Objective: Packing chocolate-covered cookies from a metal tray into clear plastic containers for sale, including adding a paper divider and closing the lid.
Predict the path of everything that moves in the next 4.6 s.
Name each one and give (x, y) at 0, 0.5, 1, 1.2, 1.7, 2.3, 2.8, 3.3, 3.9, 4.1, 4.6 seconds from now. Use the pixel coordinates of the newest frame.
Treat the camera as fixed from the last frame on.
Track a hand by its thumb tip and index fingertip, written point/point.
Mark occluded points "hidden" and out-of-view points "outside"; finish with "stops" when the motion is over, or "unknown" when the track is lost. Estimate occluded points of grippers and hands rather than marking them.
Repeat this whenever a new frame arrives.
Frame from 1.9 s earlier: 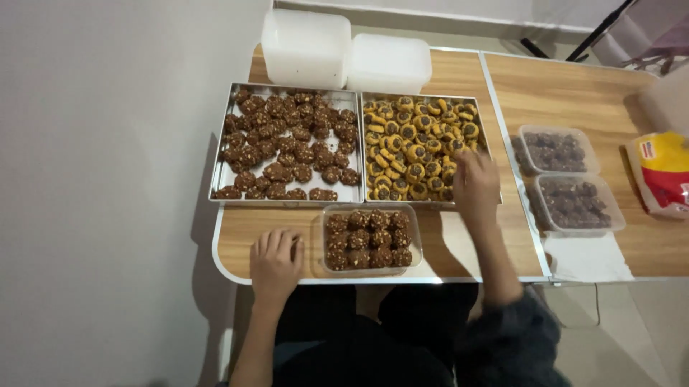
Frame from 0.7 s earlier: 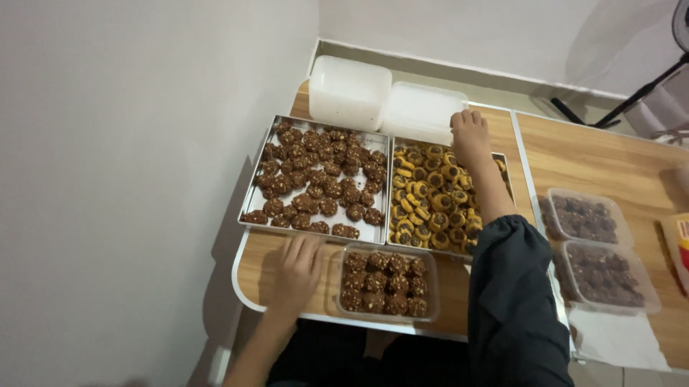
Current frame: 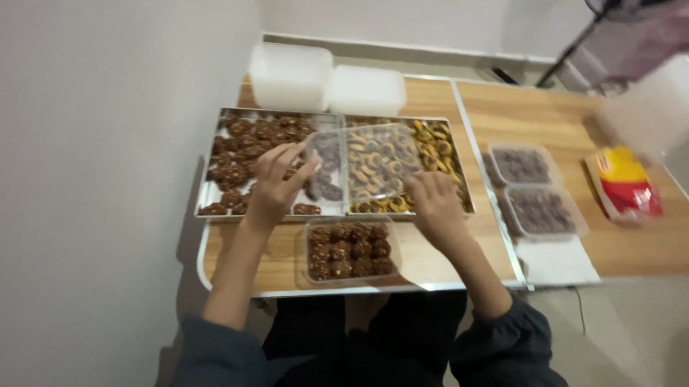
clear plastic lid: (364, 162) (348, 158) (351, 186) (350, 190) (350, 194) (334, 186) (325, 164) (308, 164) (286, 161) (292, 161) (303, 160)
white paper tissue: (558, 260) (558, 260) (566, 267) (572, 279) (431, 181) (371, 171) (304, 174) (305, 168) (283, 186) (327, 163) (330, 161)
left hand: (311, 167)/(320, 160) (313, 189)/(318, 187) (321, 198)/(318, 203) (318, 200)/(312, 203) (316, 206)/(305, 204) (313, 218)/(325, 172) (276, 189)/(297, 167) (255, 193)/(269, 163) (229, 178)/(247, 148) (243, 179)/(236, 148) (254, 187)/(245, 149)
right hand: (418, 191)/(406, 183) (547, 264)/(574, 275) (565, 277)/(566, 295) (576, 294)/(572, 303) (408, 221)/(411, 220) (342, 187)/(356, 154) (289, 212)/(284, 180) (274, 214)/(269, 188) (285, 212)/(278, 207) (346, 168)/(336, 167) (307, 169)/(332, 145)

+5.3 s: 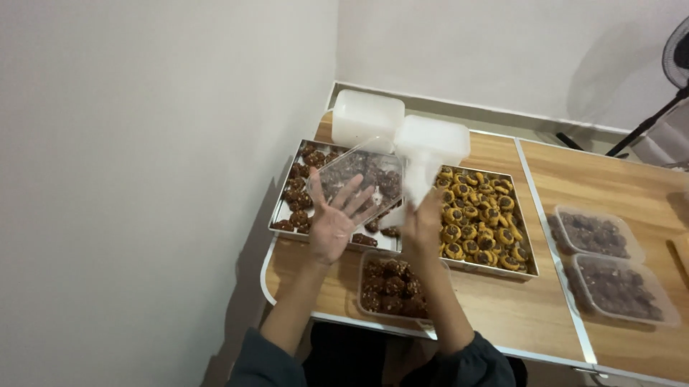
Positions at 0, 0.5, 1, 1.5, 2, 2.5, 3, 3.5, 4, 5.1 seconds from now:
clear plastic lid: (358, 181) (365, 184) (366, 184) (367, 182) (370, 182) (367, 185) (355, 182) (377, 182) (373, 187) (363, 199)
white paper tissue: (422, 175) (373, 191) (434, 179) (370, 189) (356, 194) (392, 159) (338, 214) (460, 176) (374, 206) (401, 226)
left hand: (318, 201)/(311, 170) (330, 203)/(320, 172) (326, 204)/(318, 170) (328, 201)/(318, 168) (331, 197)/(327, 169) (328, 203)/(324, 169) (310, 193)/(313, 168) (346, 211)/(336, 171) (347, 217)/(327, 178) (337, 218)/(336, 216)
right hand: (404, 204)/(420, 180) (367, 223)/(362, 196) (416, 193)/(417, 173) (377, 215)/(362, 195) (370, 228)/(352, 206) (372, 187)/(377, 159) (333, 243)/(330, 219) (437, 193)/(415, 190) (354, 250)/(354, 214) (435, 226)/(417, 218)

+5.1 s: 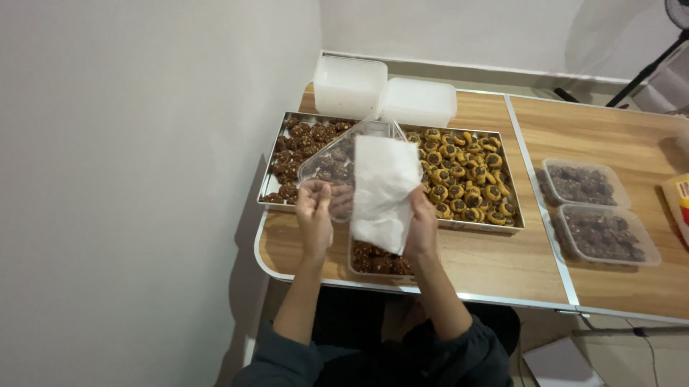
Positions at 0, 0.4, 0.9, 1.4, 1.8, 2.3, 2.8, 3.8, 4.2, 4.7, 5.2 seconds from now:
clear plastic lid: (348, 168) (347, 172) (337, 207) (369, 229) (386, 234) (393, 243) (393, 248) stops
white paper tissue: (384, 191) (408, 213) (643, 289) (609, 288) (602, 288) stops
left hand: (323, 188)/(322, 186) (317, 193)/(317, 191) (304, 214)/(301, 213) (329, 219)/(331, 215) (344, 221)/(346, 207) (355, 231)/(348, 211) (355, 236)/(350, 217) (386, 290)/(379, 224) (385, 288)/(389, 221) stops
right hand: (420, 190)/(403, 183) (442, 208)/(423, 201) (644, 306)/(651, 290) (624, 302)/(670, 351) (480, 253)/(477, 240) (442, 250)/(447, 237) (440, 252)/(441, 238) (419, 294)/(417, 221) stops

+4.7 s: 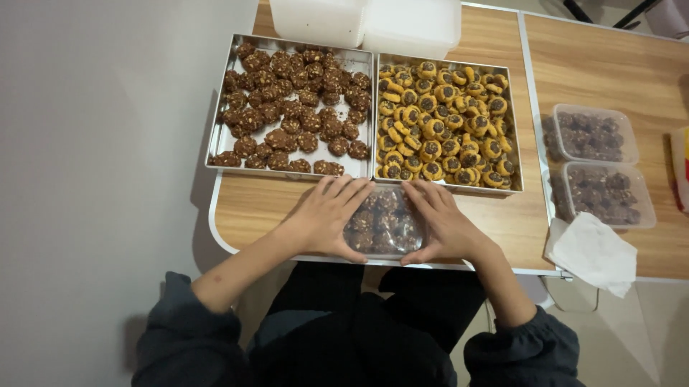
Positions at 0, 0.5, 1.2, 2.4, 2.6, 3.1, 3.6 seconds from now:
left hand: (365, 267)/(371, 188) (363, 266)/(372, 189) (376, 265)/(373, 190) (377, 262)/(371, 188) (378, 262)/(372, 189) (382, 270)/(377, 192) (363, 217)/(360, 186)
right hand: (402, 272)/(403, 185) (400, 270)/(406, 187) (398, 275)/(411, 191) (548, 267)/(567, 254) (548, 262)/(570, 249) (384, 270)/(406, 198) (394, 253)/(413, 200)

